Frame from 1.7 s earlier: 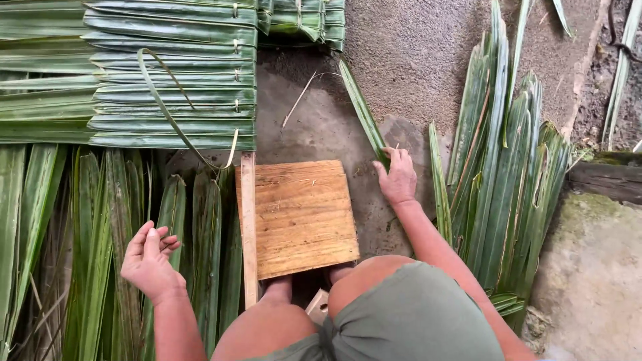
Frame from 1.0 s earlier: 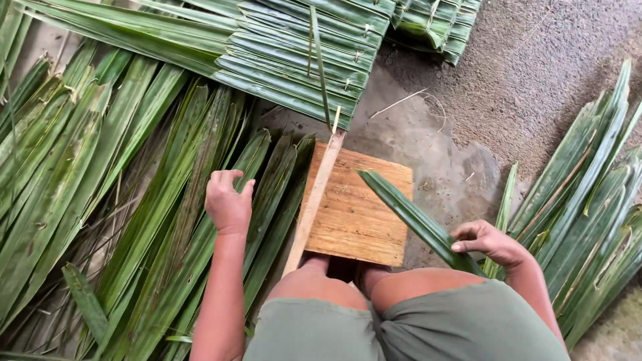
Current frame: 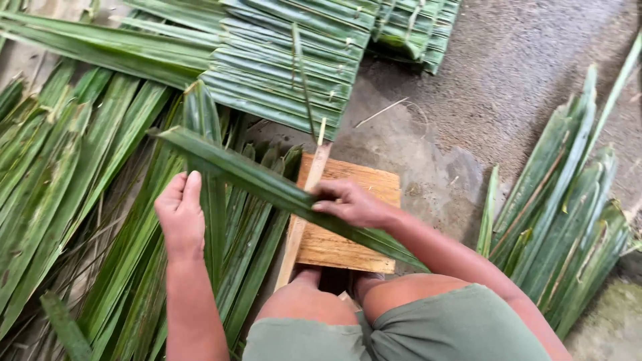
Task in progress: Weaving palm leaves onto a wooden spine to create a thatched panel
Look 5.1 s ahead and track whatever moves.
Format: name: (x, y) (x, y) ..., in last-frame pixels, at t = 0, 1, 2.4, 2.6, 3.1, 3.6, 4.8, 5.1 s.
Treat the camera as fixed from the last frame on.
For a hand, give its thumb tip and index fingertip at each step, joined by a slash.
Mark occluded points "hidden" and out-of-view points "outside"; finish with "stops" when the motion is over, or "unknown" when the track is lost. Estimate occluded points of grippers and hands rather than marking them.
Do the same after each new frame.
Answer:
green palm leaf: (296, 201) (192, 228) (305, 204) (309, 205) (310, 207) (320, 180) (318, 170) (316, 169)
green palm leaf: (211, 191) (133, 182) (307, 185) (310, 186) (311, 186) (320, 162) (317, 153) (315, 153)
left hand: (194, 179)/(202, 180) (148, 193)/(125, 172) (307, 191)/(300, 179) (312, 191)/(303, 177) (313, 192)/(301, 176) (286, 158)/(273, 174) (278, 143)/(268, 139) (287, 148)/(283, 151)
right hand: (312, 208)/(308, 204) (261, 239)/(252, 231) (310, 189)/(314, 188) (312, 188)/(314, 188) (311, 188)/(312, 186) (326, 177)/(333, 172) (331, 159)/(336, 156) (328, 159)/(336, 156)

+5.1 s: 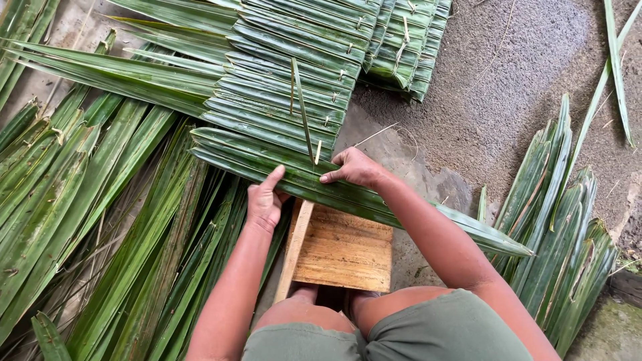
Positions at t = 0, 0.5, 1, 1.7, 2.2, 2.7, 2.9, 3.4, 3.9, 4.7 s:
green palm leaf: (313, 188) (313, 191) (313, 189) (314, 190) (318, 192) (314, 189) (292, 180) (273, 183) (218, 171) (209, 175)
green palm leaf: (313, 172) (314, 174) (314, 172) (314, 172) (320, 174) (318, 171) (292, 164) (275, 162) (221, 143) (214, 149)
left hand: (287, 167)/(282, 170) (317, 169)/(302, 160) (316, 169)/(301, 162) (316, 166)/(301, 161) (315, 167)/(302, 163) (313, 168)/(301, 166) (313, 169)/(303, 169) (310, 180)/(306, 199) (212, 164)/(209, 180) (303, 166)/(289, 167)
right hand: (325, 179)/(332, 175) (323, 179)/(330, 177) (323, 180)/(328, 177) (324, 179)/(330, 175) (336, 202)/(336, 177) (319, 185)/(332, 177) (307, 172)/(320, 172) (309, 175)/(311, 174) (308, 174)/(310, 173) (322, 171)/(322, 168)

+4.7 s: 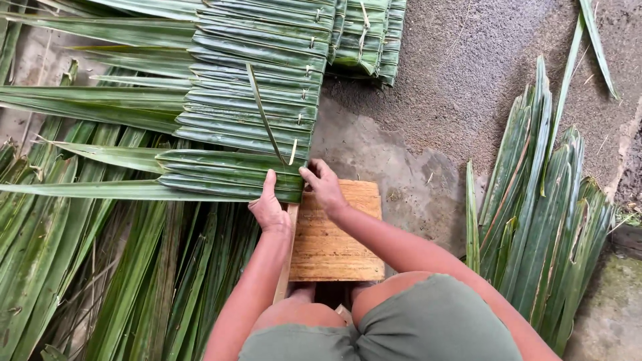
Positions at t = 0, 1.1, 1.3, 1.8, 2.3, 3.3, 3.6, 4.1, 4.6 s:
green palm leaf: (186, 188) (187, 186) (188, 185) (190, 175) (192, 164) (193, 170) (193, 168) (190, 162) (194, 155)
green palm leaf: (186, 161) (190, 162) (191, 161) (191, 154) (193, 145) (193, 149) (194, 148) (192, 143) (196, 139)
left hand: (276, 166)/(264, 168) (275, 165)/(266, 170) (275, 165)/(266, 170) (275, 157)/(268, 162) (276, 151)/(270, 155) (277, 157)/(271, 161) (278, 150)/(271, 155) (279, 142)/(272, 149) (277, 146)/(280, 146)
right hand: (299, 167)/(300, 165) (304, 167)/(303, 174) (296, 179)/(294, 183) (300, 161)/(297, 167) (306, 155)/(303, 165) (295, 187)/(300, 174) (304, 157)/(304, 159) (305, 144)/(305, 151) (290, 143)/(294, 147)

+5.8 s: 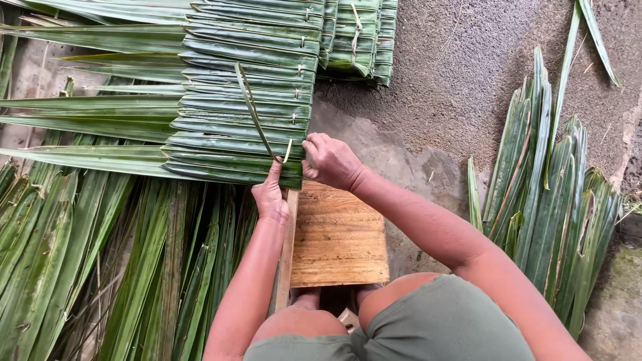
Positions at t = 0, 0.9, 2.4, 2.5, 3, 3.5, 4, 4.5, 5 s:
thin stitching strip: (252, 111) (252, 111) (252, 111) (252, 111) (261, 114) (314, 176) (289, 198) (266, 195) (265, 180)
right hand: (305, 161)/(305, 146) (309, 160)/(306, 144) (286, 152)/(292, 154) (302, 148)/(314, 147) (259, 112)/(263, 105) (296, 143)/(297, 139) (292, 147)/(295, 144) (288, 150)/(291, 149) (295, 140)/(300, 133)

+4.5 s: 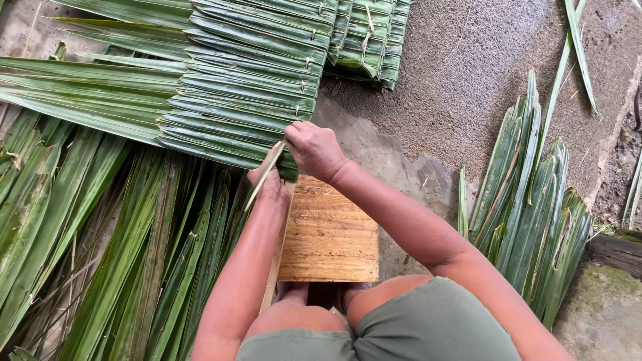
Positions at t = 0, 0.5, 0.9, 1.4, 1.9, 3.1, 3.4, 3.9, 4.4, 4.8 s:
green palm leaf: (179, 146) (179, 143) (165, 143) (163, 142) (166, 145) (182, 144) stops
green palm leaf: (183, 131) (183, 128) (170, 128) (168, 128) (171, 131) (185, 129) stops
thatched leaf panel on wooden spine: (252, 68) (253, 63) (246, 69) (246, 66) (247, 70) (251, 62) (252, 61) (249, 54) stops
thin stitching strip: (261, 186) (260, 170) (230, 161) (233, 166) (240, 179) (270, 167) (275, 165) (281, 94) (271, 134) (258, 144)
left hand: (283, 135)/(279, 144) (288, 134)/(271, 152) (279, 140)/(269, 155) (278, 135)/(263, 151) (281, 137)/(253, 158) (281, 142)/(274, 149) (277, 149)/(274, 156) (253, 140)/(251, 136) (261, 130)/(253, 140) (261, 135)/(252, 142)
right hand: (287, 142)/(290, 141) (295, 132)/(301, 125) (277, 145)/(283, 147) (287, 152)/(289, 157) (283, 157)/(287, 160) (282, 162)/(277, 166) (268, 192)/(262, 190) (282, 1)/outside (239, 125)/(241, 118) (242, 132)/(241, 125)

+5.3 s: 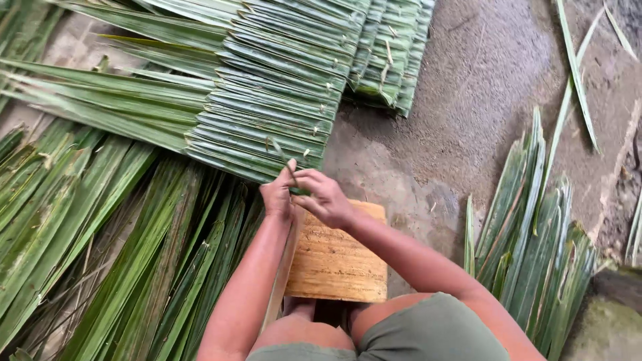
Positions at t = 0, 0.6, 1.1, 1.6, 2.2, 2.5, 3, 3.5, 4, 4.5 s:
green palm leaf: (204, 157) (210, 158) (214, 159) (205, 159) (219, 145) (214, 146) stops
green palm leaf: (208, 143) (215, 144) (219, 144) (210, 145) (224, 132) (218, 133) stops
thatched leaf panel on wooden spine: (275, 85) (280, 91) (283, 88) (284, 85) (289, 75) (279, 96) stops
thin stitching strip: (287, 165) (278, 167) (277, 169) (293, 142) stops
green palm leaf: hidden hidden hidden hidden hidden hidden (252, 295) (254, 289) (245, 291) (290, 273)
left hand: (295, 159)/(291, 165) (306, 154)/(294, 165) (292, 166)/(298, 178) (292, 184)/(322, 205) (304, 163)/(331, 186) (264, 192)/(282, 196) (178, 283)/(183, 279) (255, 284)/(230, 261) (247, 305)/(240, 316) (241, 255)/(223, 245)
right hand: (293, 196)/(289, 189) (289, 195)/(300, 216) (287, 200)/(299, 225) (312, 170)/(327, 140) (321, 163)/(328, 145) (340, 192)/(340, 180) (326, 206)/(333, 199) (327, 203)/(336, 202) (323, 271)/(317, 264) (319, 232)/(318, 231)

